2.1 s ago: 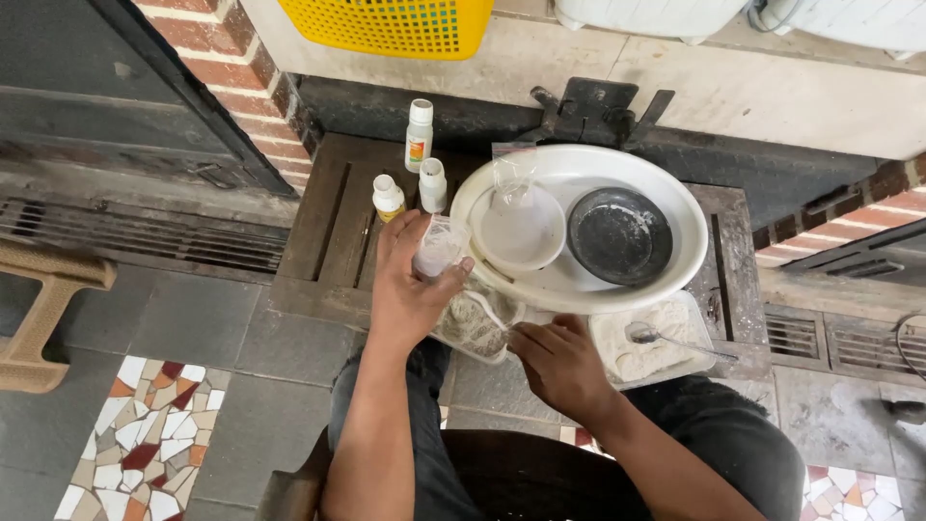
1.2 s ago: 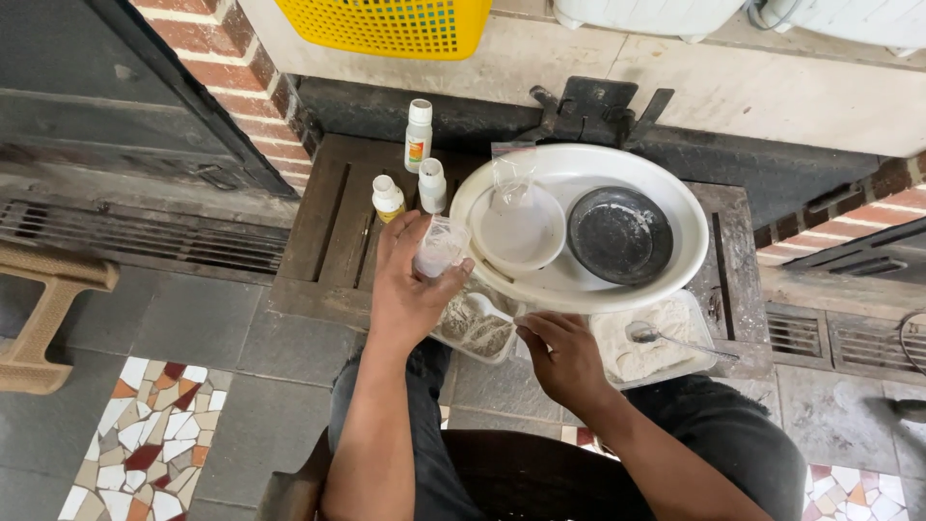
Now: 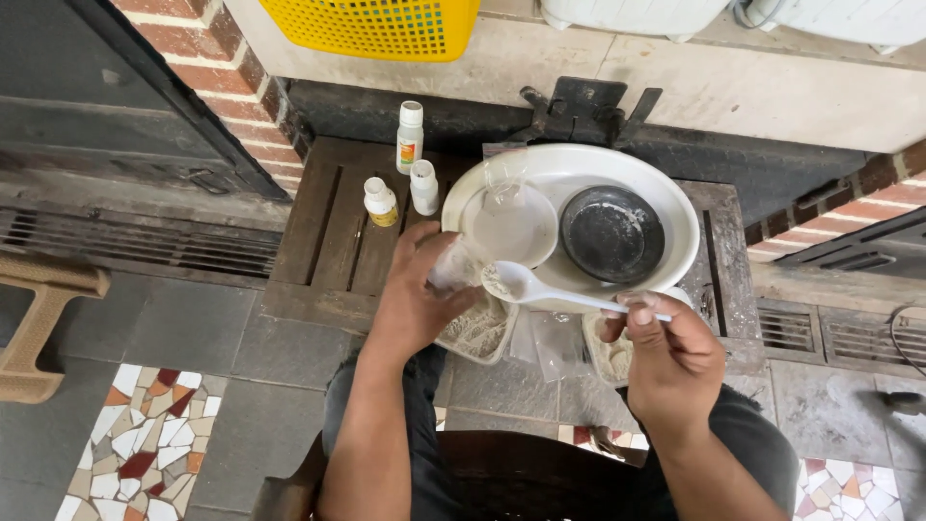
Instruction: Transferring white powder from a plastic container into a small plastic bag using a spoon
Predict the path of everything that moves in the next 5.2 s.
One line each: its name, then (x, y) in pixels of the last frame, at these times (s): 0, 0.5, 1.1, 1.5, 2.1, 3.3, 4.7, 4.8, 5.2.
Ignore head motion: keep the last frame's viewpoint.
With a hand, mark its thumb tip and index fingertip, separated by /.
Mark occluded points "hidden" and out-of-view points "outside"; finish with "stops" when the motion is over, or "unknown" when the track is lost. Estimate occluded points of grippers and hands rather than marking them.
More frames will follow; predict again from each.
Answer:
small clear plastic bag: (459, 266) (467, 281) (420, 245) (420, 245) (421, 245) (442, 253) (539, 286) (541, 289) (547, 298)
white plastic spoon: (557, 294) (514, 299) (481, 318) (483, 315) (523, 305) (547, 300) hidden hidden hidden
left hand: (481, 300)/(462, 243) (487, 308)/(477, 249) (455, 260)/(413, 220) (453, 259)/(411, 219) (455, 260)/(413, 220) (468, 279)/(451, 240) (549, 324)/(521, 269) (547, 327)/(523, 277) (549, 335)/(529, 286)
right hand: (638, 316)/(628, 300) (552, 341)/(546, 333) (506, 330)/(502, 324) (501, 330)/(499, 323) (572, 311)/(560, 304) (599, 338)/(596, 334) (555, 305)/(553, 305) (555, 308)/(556, 306) (553, 302)/(562, 302)

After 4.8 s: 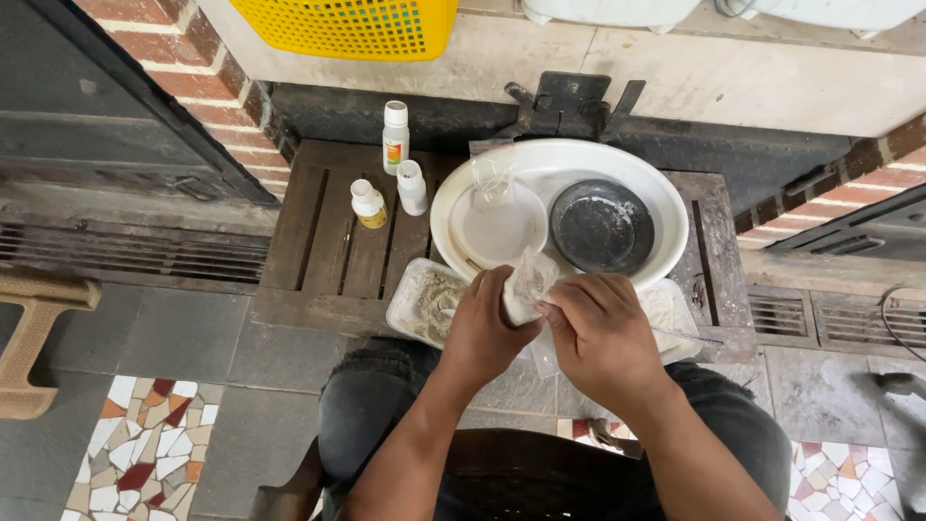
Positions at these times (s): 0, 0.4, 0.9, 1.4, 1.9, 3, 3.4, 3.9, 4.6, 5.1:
small clear plastic bag: (528, 287) (532, 296) (551, 282) (589, 268) (555, 224) (493, 194) stops
left hand: (538, 323)/(513, 274) (540, 331)/(519, 282) (565, 346)/(517, 259) (537, 308)/(496, 249) (434, 250)/(426, 243) (422, 251)/(423, 243) (424, 253)/(426, 251) (439, 261)/(454, 239) (512, 403)/(521, 386) (509, 398)/(523, 348)
right hand: (543, 304)/(545, 303) (542, 298)/(550, 298) (564, 281)/(570, 290) (609, 263)/(611, 271) (568, 212)/(573, 217) (504, 182)/(505, 178) (512, 173)/(511, 157) (557, 319)/(552, 300) (541, 372)/(536, 353) (541, 357)/(539, 354)

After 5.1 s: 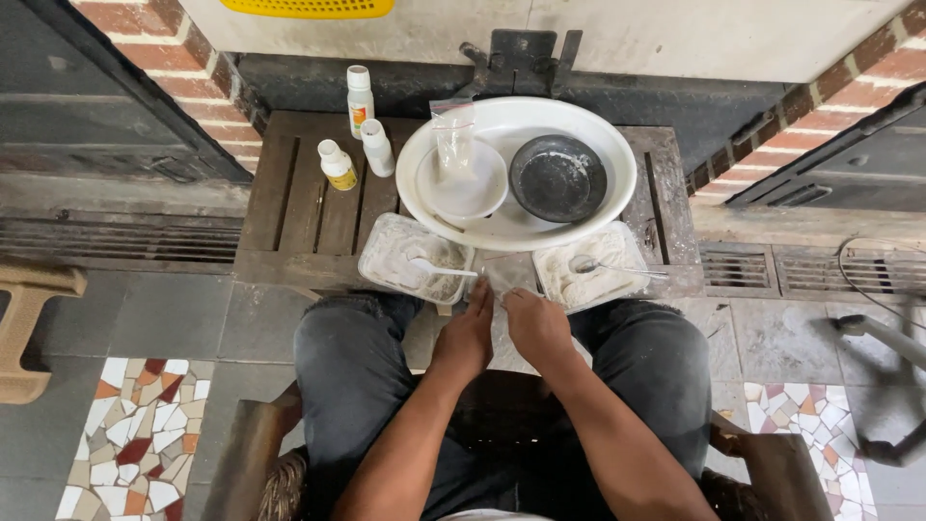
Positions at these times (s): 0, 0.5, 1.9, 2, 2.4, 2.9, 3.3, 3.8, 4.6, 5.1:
small clear plastic bag: (512, 281) (519, 268) (484, 324) (489, 312) (493, 315) (498, 308) (525, 272) (568, 311) (539, 293) (542, 290)
metal spoon: (613, 268) (613, 268) (613, 268) (613, 268) (613, 268) (613, 268) (614, 263) (616, 257) (595, 250) (625, 238)
left hand: (479, 339)/(490, 293) (478, 344)/(486, 299) (499, 314)/(494, 277) (497, 318)/(498, 281) (515, 334)/(496, 282) (502, 324)/(504, 281) (545, 300)/(543, 249) (587, 334)/(570, 288) (558, 308)/(537, 274) (570, 309)/(543, 273)
right hand: (509, 304)/(508, 302) (543, 271)/(542, 262) (481, 338)/(476, 327) (485, 338)/(480, 334) (511, 327)/(500, 326) (500, 330)/(490, 316) (546, 285)/(533, 261) (641, 261)/(671, 245) (598, 240)/(604, 240) (661, 221)/(649, 228)

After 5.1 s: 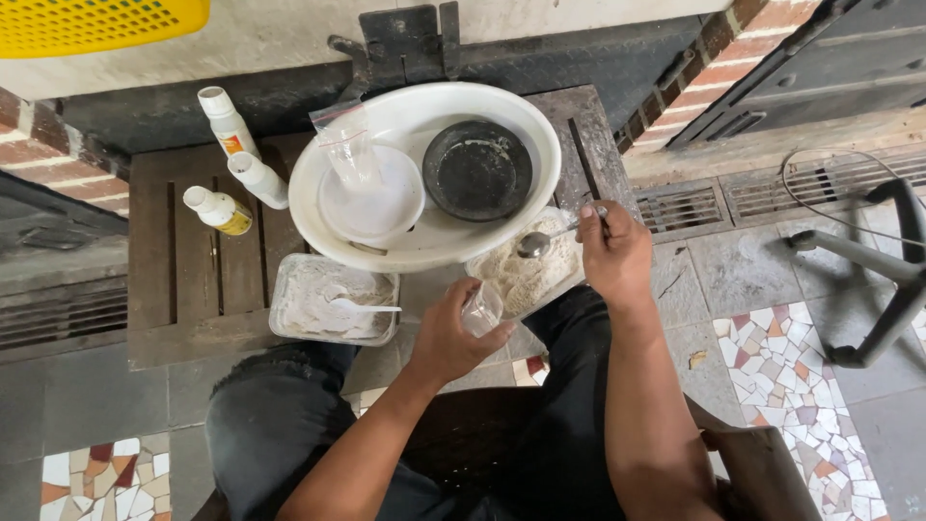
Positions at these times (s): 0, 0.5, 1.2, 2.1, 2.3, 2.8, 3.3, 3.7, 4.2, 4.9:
metal spoon: (560, 233) (556, 234) (552, 238) (566, 244) (553, 250) (511, 271) (511, 283) (513, 282) (512, 278) (559, 242)
right hand: (593, 209)/(582, 218) (581, 212)/(575, 222) (568, 216)/(566, 227) (621, 207)/(597, 225) (600, 212)/(581, 233) (523, 249)/(521, 266) (529, 268)/(527, 271) (531, 268)/(530, 270) (539, 252)/(534, 259) (589, 216)/(578, 229)

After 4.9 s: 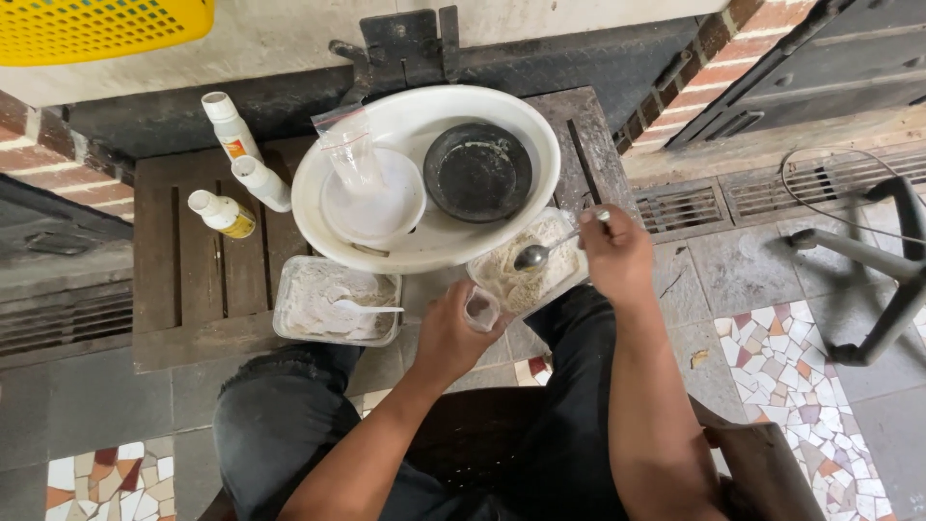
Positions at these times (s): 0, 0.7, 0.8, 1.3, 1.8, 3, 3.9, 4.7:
metal spoon: (558, 242) (574, 226) (570, 228) (581, 228) (558, 250) (531, 254) (559, 243) (566, 236)
right hand: (588, 215)/(578, 228) (600, 208)/(591, 210) (594, 210)/(585, 214) (620, 209)/(606, 221) (603, 215)/(587, 233) (553, 232)/(548, 242) (590, 227)/(581, 230) (596, 218)/(585, 225)

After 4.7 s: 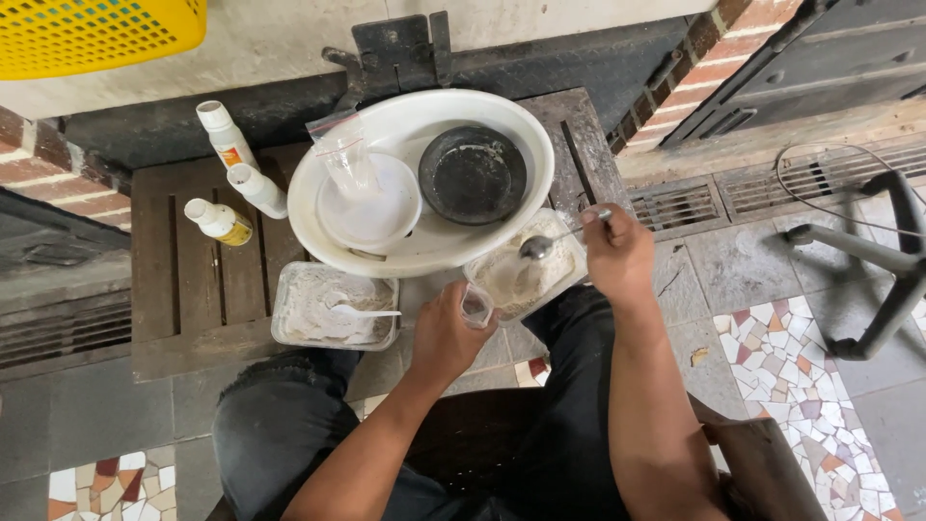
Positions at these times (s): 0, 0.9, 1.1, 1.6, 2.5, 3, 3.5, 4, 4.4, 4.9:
metal spoon: (563, 234) (564, 227) (569, 222) (566, 223) (579, 231) (578, 229) (579, 230) (583, 230) (569, 244) (517, 271)
right hand: (592, 215)/(581, 223) (573, 220)/(573, 221) (584, 215)/(580, 214) (583, 220)/(579, 219) (593, 220)/(587, 218) (604, 214)/(594, 221) (609, 211)/(595, 226) (621, 212)/(603, 222) (619, 212)/(604, 226) (541, 244)/(530, 249)

